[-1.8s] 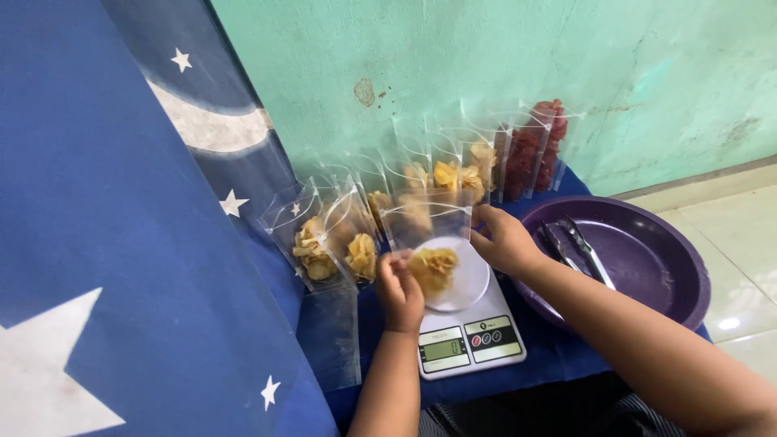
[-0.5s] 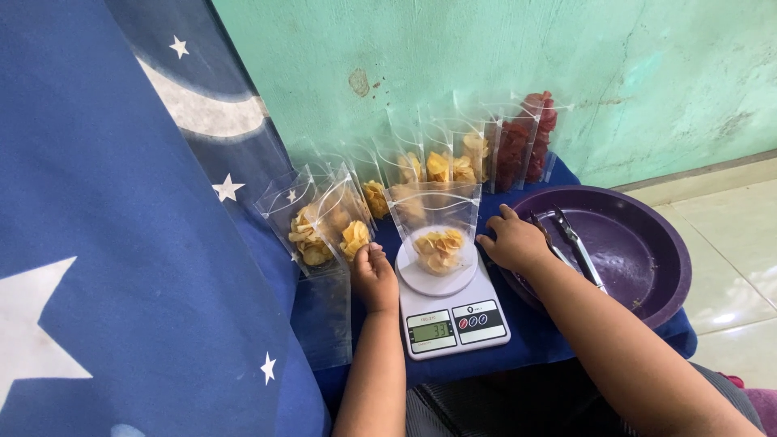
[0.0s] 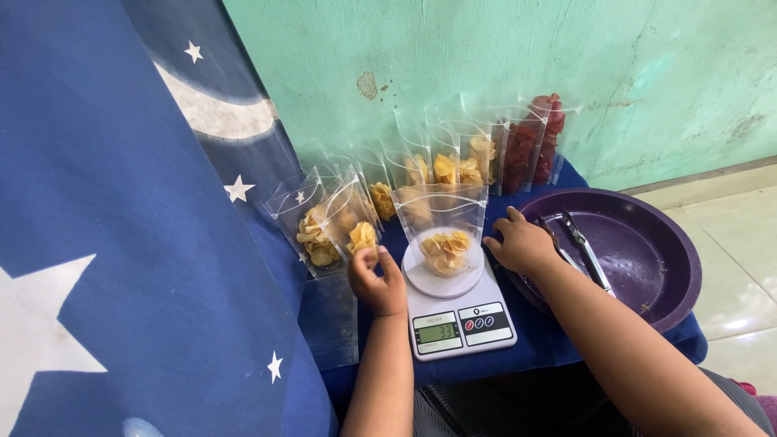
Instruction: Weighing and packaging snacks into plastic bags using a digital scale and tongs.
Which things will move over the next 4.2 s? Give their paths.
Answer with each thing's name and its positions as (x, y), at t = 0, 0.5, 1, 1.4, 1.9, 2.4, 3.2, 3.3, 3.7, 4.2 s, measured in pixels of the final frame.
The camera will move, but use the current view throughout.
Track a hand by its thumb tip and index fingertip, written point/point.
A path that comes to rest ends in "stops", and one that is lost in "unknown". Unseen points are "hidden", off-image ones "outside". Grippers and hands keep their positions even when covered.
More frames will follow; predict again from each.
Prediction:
clear plastic zip pouch: (443, 231) (443, 231) (443, 231) (443, 231) (443, 231) (443, 231) (443, 232) (445, 233) (472, 238) (471, 235)
clear pouch of yellow chips: (352, 221) (360, 224) (352, 231) (362, 227) (360, 230) (361, 230) (365, 234) (365, 233) (370, 238) (370, 238)
left hand: (379, 244)/(372, 247) (361, 247)/(354, 253) (366, 249)/(346, 243) (378, 253)/(355, 245) (382, 247)/(343, 243) (383, 247)/(338, 243) (389, 255)/(334, 251) (393, 253)/(336, 250) (466, 253)/(444, 211) (523, 278)/(465, 206)
right hand: (489, 240)/(498, 231) (489, 242)/(497, 232) (490, 240)/(497, 230) (490, 241)/(497, 231) (490, 240)/(497, 231) (494, 233)/(494, 226) (466, 244)/(462, 239) (469, 242)/(464, 238) (498, 239)/(492, 239) (514, 254)/(509, 236)

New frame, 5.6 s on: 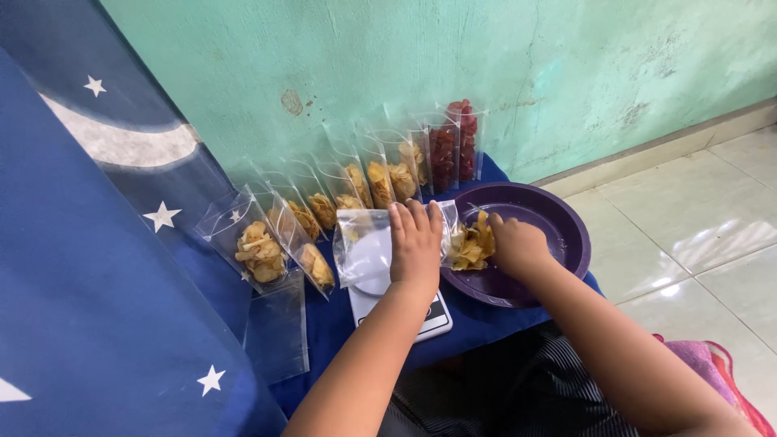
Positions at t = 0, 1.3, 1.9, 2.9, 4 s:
clear plastic zip pouch: (391, 243) (422, 215) (400, 214) (260, 303) (274, 326)
metal tongs: (492, 231) (496, 238) (524, 224) (509, 228) (523, 218)
left hand: (424, 229)/(431, 202) (464, 220)/(476, 195) (445, 221)/(464, 190) (295, 303)/(231, 271) (338, 251)/(293, 247)
right hand: (498, 252)/(496, 219) (496, 254)/(502, 229) (532, 244)/(529, 220) (519, 241)/(526, 225) (530, 237)/(535, 206)

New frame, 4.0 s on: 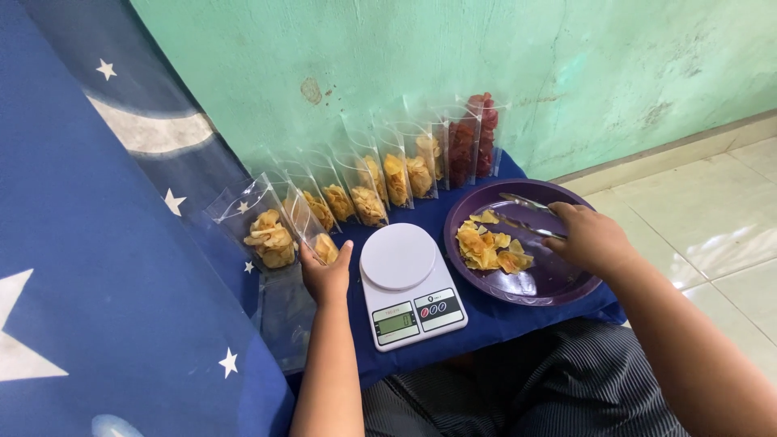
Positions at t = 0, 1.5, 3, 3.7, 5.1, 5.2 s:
clear pouch of yellow chips: (311, 231) (357, 247) stops
metal tongs: (546, 221) (523, 220) (525, 222) (501, 219) (521, 216) (521, 216)
left hand: (351, 248)/(307, 242) (352, 260)/(352, 244) (348, 269)/(346, 246) (351, 275)/(348, 246) stops
right hand: (547, 241)/(553, 210) (527, 230)/(520, 212) (538, 232)/(508, 218) (504, 220)/(482, 216) (528, 227)/(504, 214) (528, 229)/(507, 214)

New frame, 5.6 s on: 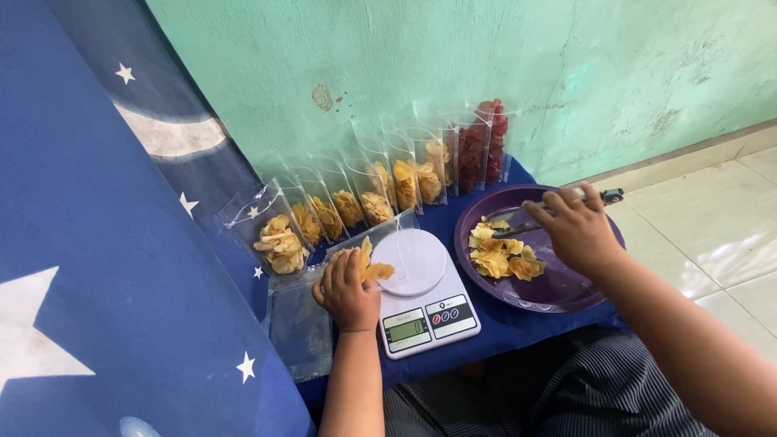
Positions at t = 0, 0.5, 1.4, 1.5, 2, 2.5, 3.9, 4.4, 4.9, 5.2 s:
metal tongs: (550, 212) (543, 217) (499, 218) (487, 220) (545, 189) (559, 221) (503, 218) (471, 219) (552, 213) (546, 226)
left hand: (363, 278)/(360, 248) (363, 277)/(360, 249) (362, 277)/(358, 249) (362, 277)/(357, 249) (363, 280)/(356, 250) (362, 280)/(356, 250) (366, 278)/(359, 251) (365, 277)/(355, 250) (363, 264)/(350, 251) (354, 263)/(336, 254)
right hand: (558, 219)/(531, 206) (544, 227)/(525, 217) (529, 212)/(507, 201) (527, 209)/(504, 196) (543, 196)/(518, 183) (562, 231)/(544, 205) (494, 223)/(475, 217) (464, 224)/(445, 218) (540, 223)/(548, 198) (536, 236)/(550, 215)

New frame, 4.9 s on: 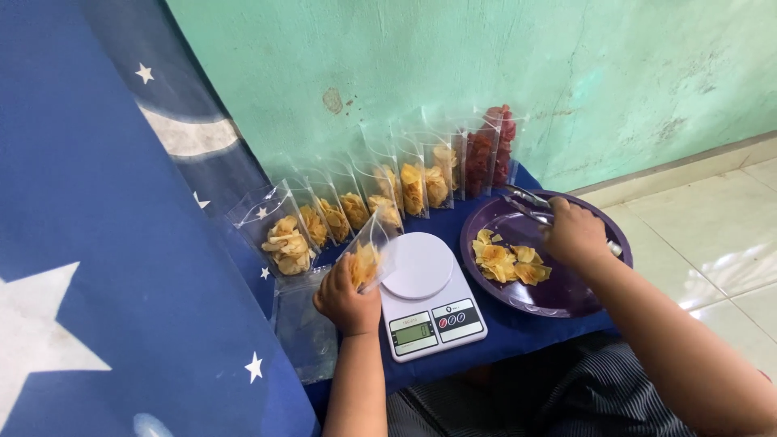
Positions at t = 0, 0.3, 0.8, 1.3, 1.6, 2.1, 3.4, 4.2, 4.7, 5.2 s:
clear pouch of yellow chips: (369, 252) (357, 256) (408, 224) (408, 230) (408, 230) (408, 230) (385, 253) (390, 256) stops
metal tongs: (556, 218) (551, 232) (550, 235) (548, 232) (547, 232) (547, 232) (546, 234) (605, 219) (591, 241) (577, 224)
left hand: (366, 267)/(353, 254) (357, 266)/(339, 256) (433, 257)/(408, 246) (358, 267)/(361, 258) (359, 267)/(364, 263) (352, 268)/(361, 265) (373, 271)/(358, 255) (370, 286)/(359, 260) stops
right hand: (544, 228)/(552, 204) (539, 242)/(554, 221) (535, 245)/(551, 224) (535, 244)/(552, 223) (536, 243)/(552, 223) (538, 243)/(553, 225) (536, 245)/(550, 224) (601, 244)/(579, 217) (584, 262)/(565, 243) (575, 234)/(560, 218)

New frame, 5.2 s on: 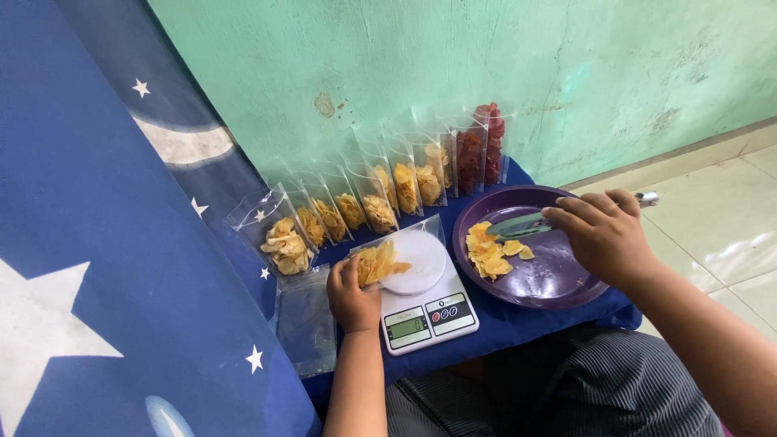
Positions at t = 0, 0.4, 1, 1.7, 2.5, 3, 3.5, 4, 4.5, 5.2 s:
clear pouch of yellow chips: (392, 256) (393, 260) (372, 247) (346, 245) (392, 235) (392, 235) (392, 235) (392, 235) (402, 233) (418, 186)
metal tongs: (565, 216) (521, 219) (554, 194) (549, 224) (532, 228) (533, 227) (534, 233) stops
left hand: (369, 286)/(360, 257) (369, 279)/(364, 260) (361, 275)/(346, 261) (390, 269)/(361, 269) (316, 274)/(341, 254) (321, 272)/(348, 255) (347, 266)/(356, 260) (350, 264)/(360, 263) (352, 264)/(365, 262) (359, 262)/(368, 261)
right hand: (564, 226)/(549, 210) (519, 227)/(495, 220) (549, 201)/(532, 190) (546, 229)/(547, 215) (529, 239)/(538, 219) (525, 239)/(539, 221) (525, 240)/(539, 229) (489, 231)/(494, 212) (432, 230)/(429, 227) (446, 190)/(446, 189)

